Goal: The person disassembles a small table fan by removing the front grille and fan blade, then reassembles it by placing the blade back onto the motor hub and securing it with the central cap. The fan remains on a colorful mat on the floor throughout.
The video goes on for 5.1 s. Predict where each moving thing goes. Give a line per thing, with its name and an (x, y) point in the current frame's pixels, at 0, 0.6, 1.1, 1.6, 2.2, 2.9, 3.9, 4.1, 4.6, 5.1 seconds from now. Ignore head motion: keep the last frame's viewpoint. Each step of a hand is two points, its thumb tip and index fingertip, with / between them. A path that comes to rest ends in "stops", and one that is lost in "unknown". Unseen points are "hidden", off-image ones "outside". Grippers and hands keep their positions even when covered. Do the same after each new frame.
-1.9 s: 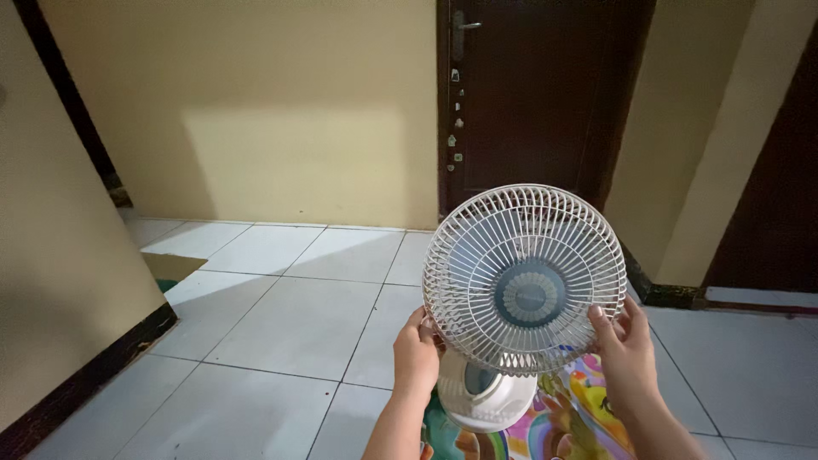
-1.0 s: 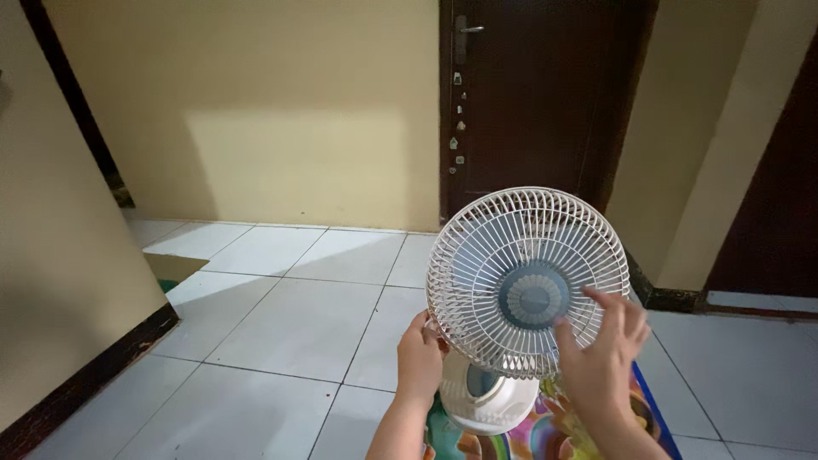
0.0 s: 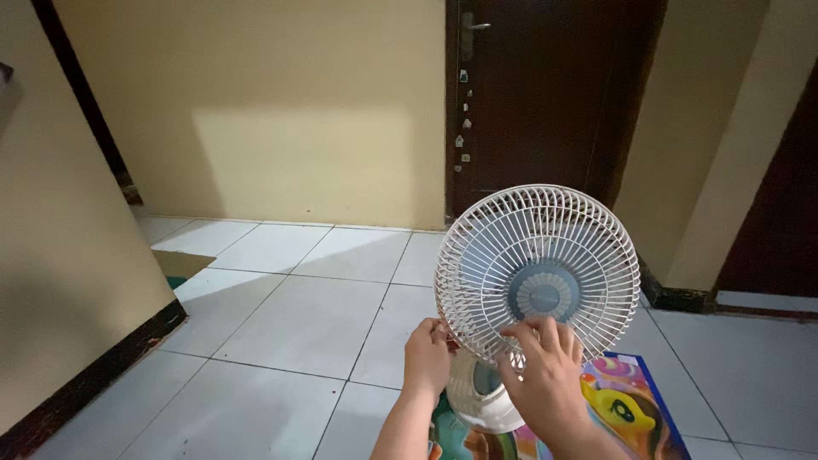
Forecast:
left hand: (440, 324)/(455, 328) (442, 324)/(436, 300) (445, 323)/(442, 305) (448, 324)/(440, 304) (455, 329)/(440, 309) (454, 332)/(449, 315) (456, 329)/(455, 310) (454, 337)/(450, 317) stops
right hand: (503, 360)/(505, 333) (488, 368)/(500, 309) (485, 366)/(504, 293) (481, 369)/(494, 292) (484, 366)/(499, 295) (485, 369)/(495, 316) (484, 363)/(490, 315) (483, 367)/(490, 318) (485, 366)/(495, 318) (488, 372)/(494, 321)

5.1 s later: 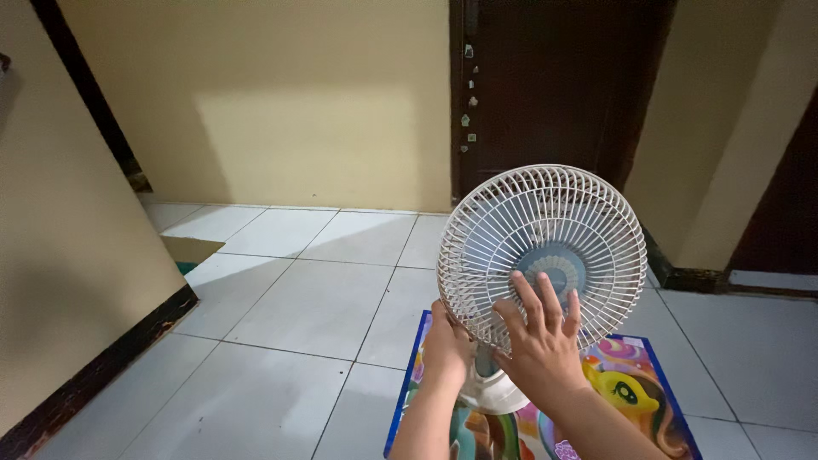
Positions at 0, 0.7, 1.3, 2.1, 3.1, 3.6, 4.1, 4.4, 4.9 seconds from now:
white front fan grille: (544, 263) (544, 263) (543, 261) (561, 260) (536, 261) (546, 262) (547, 259) (544, 258) (550, 264)
left hand: (462, 318)/(452, 304) (467, 322)/(452, 302) (447, 314)/(449, 299) (453, 308)/(453, 281) (440, 305)/(443, 286) (448, 304)/(451, 289) (451, 311)/(449, 293) (453, 311)/(448, 290) (446, 296)/(453, 295)
right hand: (491, 355)/(497, 304) (490, 351)/(496, 305) (496, 358)/(498, 298) (479, 346)/(495, 276) (510, 350)/(525, 292) (500, 358)/(510, 283) (497, 359)/(510, 277) (497, 353)/(512, 282) (477, 342)/(485, 295)

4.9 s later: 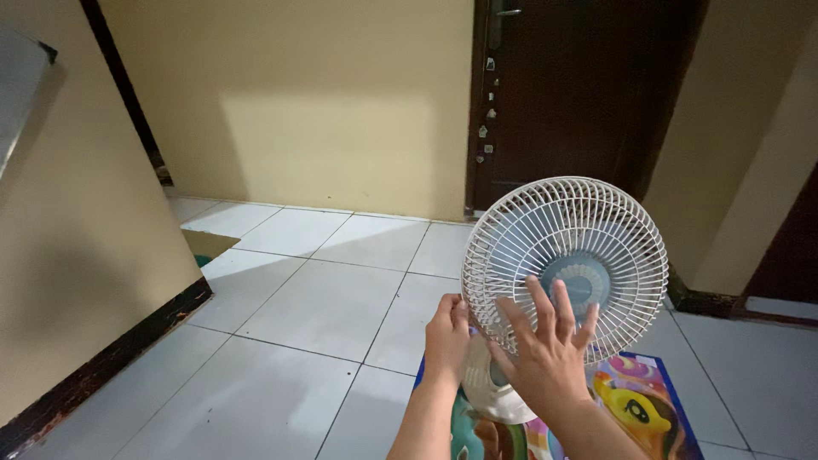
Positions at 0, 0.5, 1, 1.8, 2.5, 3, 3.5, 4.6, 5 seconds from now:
white front fan grille: (567, 275) (568, 274) (569, 277) (570, 275) (560, 282) (554, 285) (556, 290) (552, 293) (550, 294)
left hand: (461, 301)/(467, 300) (460, 300)/(468, 301) (460, 307)/(464, 303) (457, 302)/(466, 303) (454, 303)/(462, 312) (469, 220)/(476, 229) (474, 219)/(483, 234) (546, 222)/(525, 190) (580, 266)/(551, 196)
right hand: (491, 348)/(501, 301) (496, 317)/(496, 297) (506, 314)/(494, 292) (509, 316)/(497, 291) (510, 266)/(552, 189) (506, 261)/(550, 201) (511, 261)/(550, 198) (568, 256)/(608, 214) (603, 207)/(598, 211)

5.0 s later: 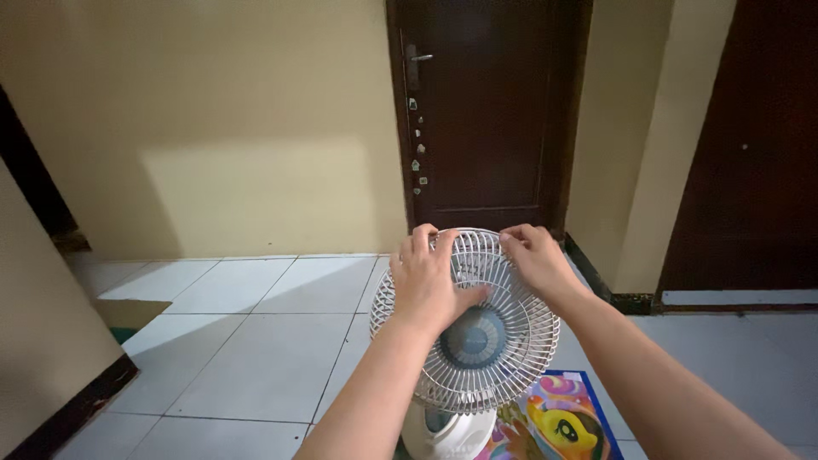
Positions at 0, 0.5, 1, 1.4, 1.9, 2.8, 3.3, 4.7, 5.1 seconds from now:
white front fan grille: (468, 326) (469, 326) (470, 325) (469, 325) (468, 330) (471, 326) (483, 336) (490, 401) (481, 431)
left hand: (488, 296)/(453, 232) (493, 312)/(463, 230) (490, 310)/(464, 237) (487, 312)/(464, 236) (482, 313)/(456, 235) (390, 339)/(390, 343) (359, 328)/(387, 326) (352, 350)/(382, 349) (378, 359)/(389, 371)
right hand: (504, 236)/(504, 237) (487, 233)/(507, 248) (481, 225)/(493, 239) (482, 225)/(487, 243) (518, 239)/(512, 245) (563, 290)/(558, 303) (568, 358)/(569, 358) (538, 411)/(529, 405) (544, 413)/(532, 413)

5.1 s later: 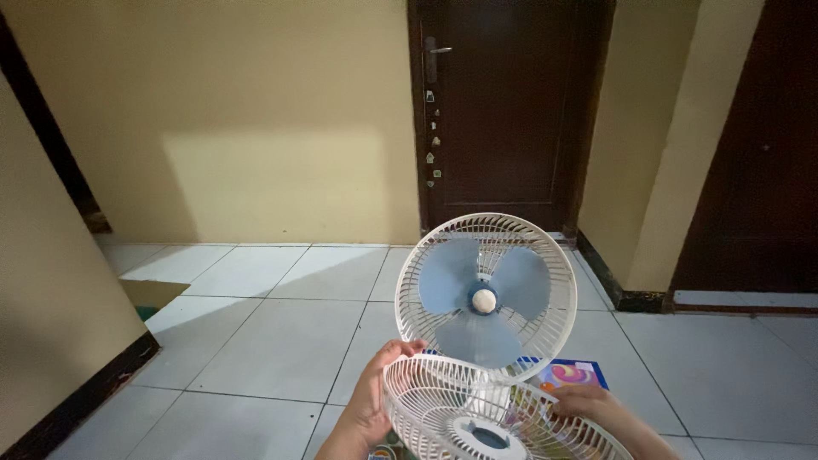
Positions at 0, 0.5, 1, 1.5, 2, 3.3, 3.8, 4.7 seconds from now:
white front fan grille: (496, 419) (508, 419) (497, 400) (506, 392) (535, 392) outside outside outside
left hand: (397, 345)/(407, 357) (412, 374)/(428, 369) (397, 364)/(414, 349) (402, 365)/(417, 335) (444, 367)/(451, 334) outside/(509, 449) (498, 435)/(497, 420) (502, 438)/(498, 420)
right hand: (558, 405)/(545, 405) (583, 372)/(577, 373) (587, 367)/(584, 375) (605, 363)/(599, 359) (634, 365)/(620, 364) (683, 459)/outside outside outside

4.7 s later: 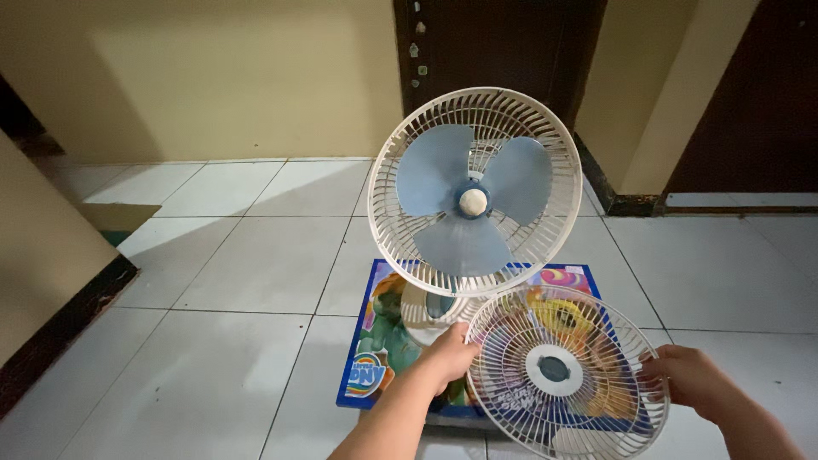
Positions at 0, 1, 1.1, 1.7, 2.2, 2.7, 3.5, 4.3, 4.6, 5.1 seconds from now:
white front fan grille: (561, 371) (559, 364) (561, 364) (553, 356) stops
left hand: (482, 345)/(478, 328) (479, 331)/(454, 310) (477, 326)/(446, 301) (433, 278)/(426, 274) (413, 265)/(391, 244) (427, 261)/(393, 219) (458, 277)/(433, 247) (459, 273)/(439, 253) (458, 272)/(442, 257) (464, 274)/(448, 260)
right hand: (646, 370)/(645, 369) (638, 363)/(638, 370) (638, 357)/(644, 367) (602, 275)/(607, 270) (507, 224)/(519, 215) (475, 212)/(492, 201) (467, 209)/(490, 200) (474, 222)/(489, 203) (471, 218)/(491, 204) (470, 204)/(501, 213)

